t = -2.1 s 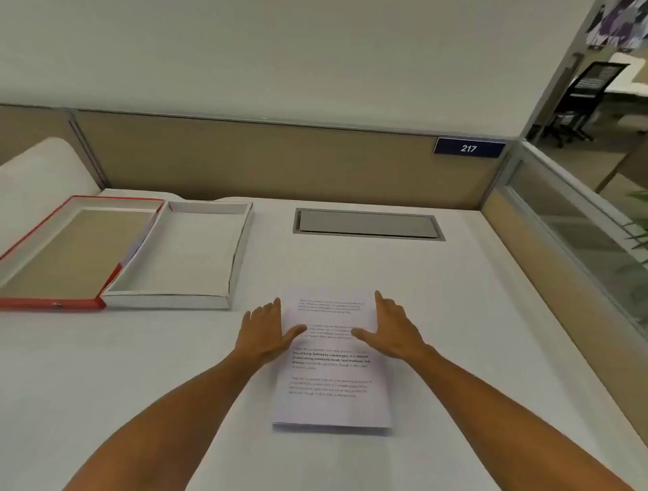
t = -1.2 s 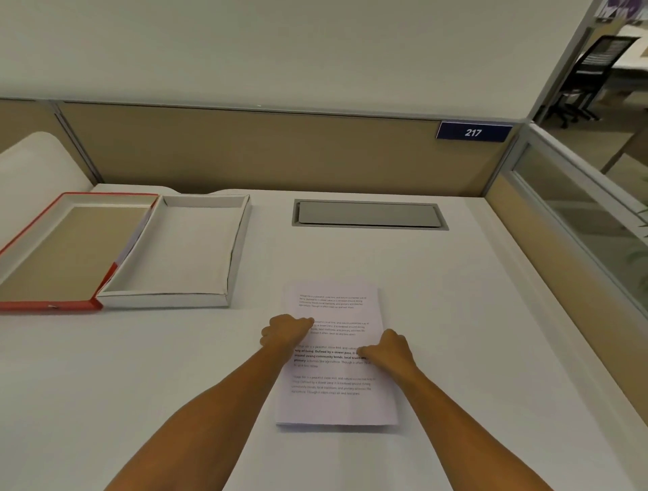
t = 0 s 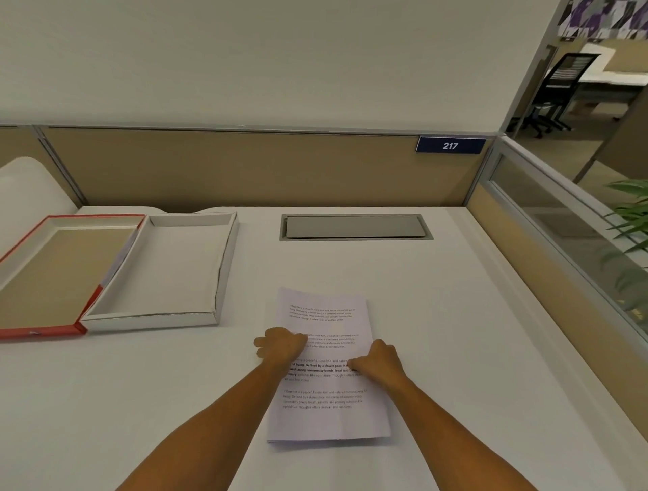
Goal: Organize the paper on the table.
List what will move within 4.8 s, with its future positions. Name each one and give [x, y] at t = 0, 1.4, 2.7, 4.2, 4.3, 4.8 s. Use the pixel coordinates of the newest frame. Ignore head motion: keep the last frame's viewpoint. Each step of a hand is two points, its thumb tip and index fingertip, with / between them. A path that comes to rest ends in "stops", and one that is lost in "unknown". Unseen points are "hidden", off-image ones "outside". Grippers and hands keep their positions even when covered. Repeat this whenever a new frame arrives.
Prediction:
stack of printed white paper: [327, 364] [331, 348] [332, 313] stops
left hand: [305, 337]/[282, 340] [312, 322]/[307, 309] [305, 307]/[293, 287] [305, 330]/[296, 312] [307, 328]/[296, 311] [299, 301]/[283, 279]
right hand: [347, 364]/[362, 358] [361, 319]/[362, 319] [359, 310]/[359, 296] [352, 326]/[355, 313] [351, 326]/[354, 313] [363, 304]/[366, 288]

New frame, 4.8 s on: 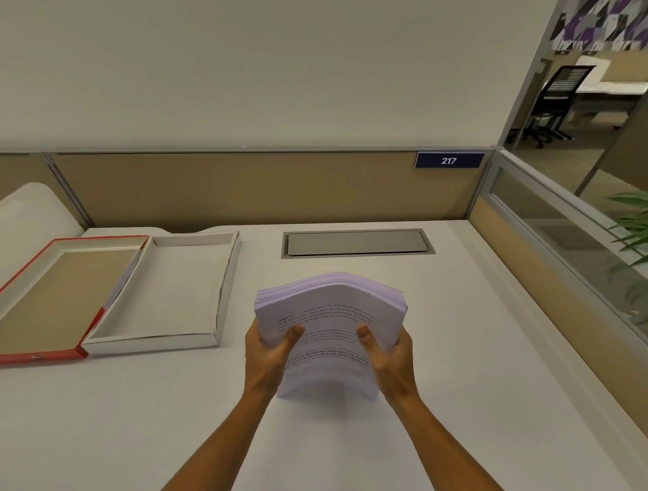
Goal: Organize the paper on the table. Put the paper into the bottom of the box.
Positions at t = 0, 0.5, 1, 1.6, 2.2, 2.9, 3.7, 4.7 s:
stack of printed white paper: [330, 336] [330, 334] [329, 333] [329, 333] [332, 333] [250, 315] [156, 272] [172, 276]
left hand: [297, 324]/[282, 300] [295, 312]/[280, 291] [279, 305]/[283, 293] [265, 298]/[287, 290] [291, 342]/[285, 323] [213, 318]/[208, 315] [136, 271]/[131, 270] [153, 272]/[147, 274]
right hand: [362, 325]/[366, 307] [365, 309]/[394, 274] [410, 291]/[369, 285] [404, 292]/[367, 293] [376, 343]/[365, 341] [294, 297]/[292, 318] [197, 260]/[200, 276] [209, 268]/[208, 280]

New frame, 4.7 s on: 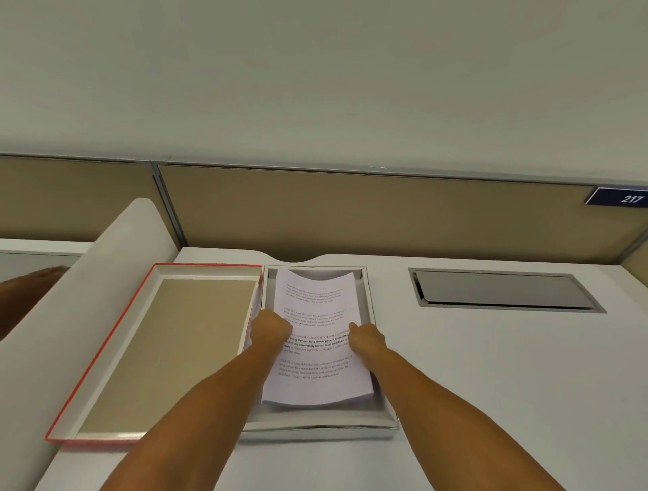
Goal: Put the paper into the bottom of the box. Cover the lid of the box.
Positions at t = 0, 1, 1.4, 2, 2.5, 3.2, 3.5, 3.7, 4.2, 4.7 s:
left hand: [289, 325]/[280, 326] [290, 324]/[287, 332] [295, 311]/[269, 320] [309, 403]/[294, 338] [304, 405]/[294, 341] [305, 403]/[294, 338] [282, 371]/[263, 325] [218, 383]/[201, 360] [153, 430]/[114, 453] [151, 422]/[106, 413]
right hand: [354, 323]/[353, 338] [342, 340]/[371, 320] [343, 339]/[367, 320] [332, 310]/[332, 298] [304, 289]/[316, 279] [306, 295]/[319, 282] [307, 282]/[314, 274] [282, 297]/[285, 283] [212, 351]/[215, 328] [214, 350]/[221, 328]

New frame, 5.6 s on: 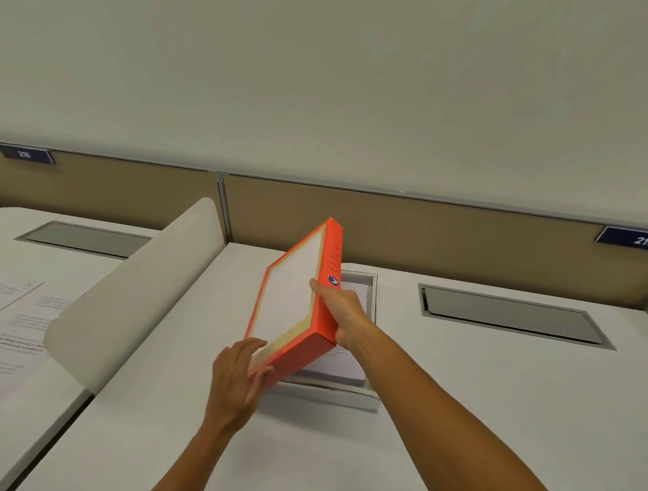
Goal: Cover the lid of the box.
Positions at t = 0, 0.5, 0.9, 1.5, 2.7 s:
red-orange box lid: [296, 302] [309, 319] [326, 324] [324, 327] [326, 331]
left hand: [273, 361]/[266, 343] [259, 341]/[256, 341] [275, 334]/[267, 324] [288, 317]/[272, 306] [314, 309]/[306, 290]
right hand: [309, 281]/[314, 288] [356, 320]/[364, 310] [372, 347]/[385, 339] [349, 329]/[372, 309] [340, 313]/[366, 298]

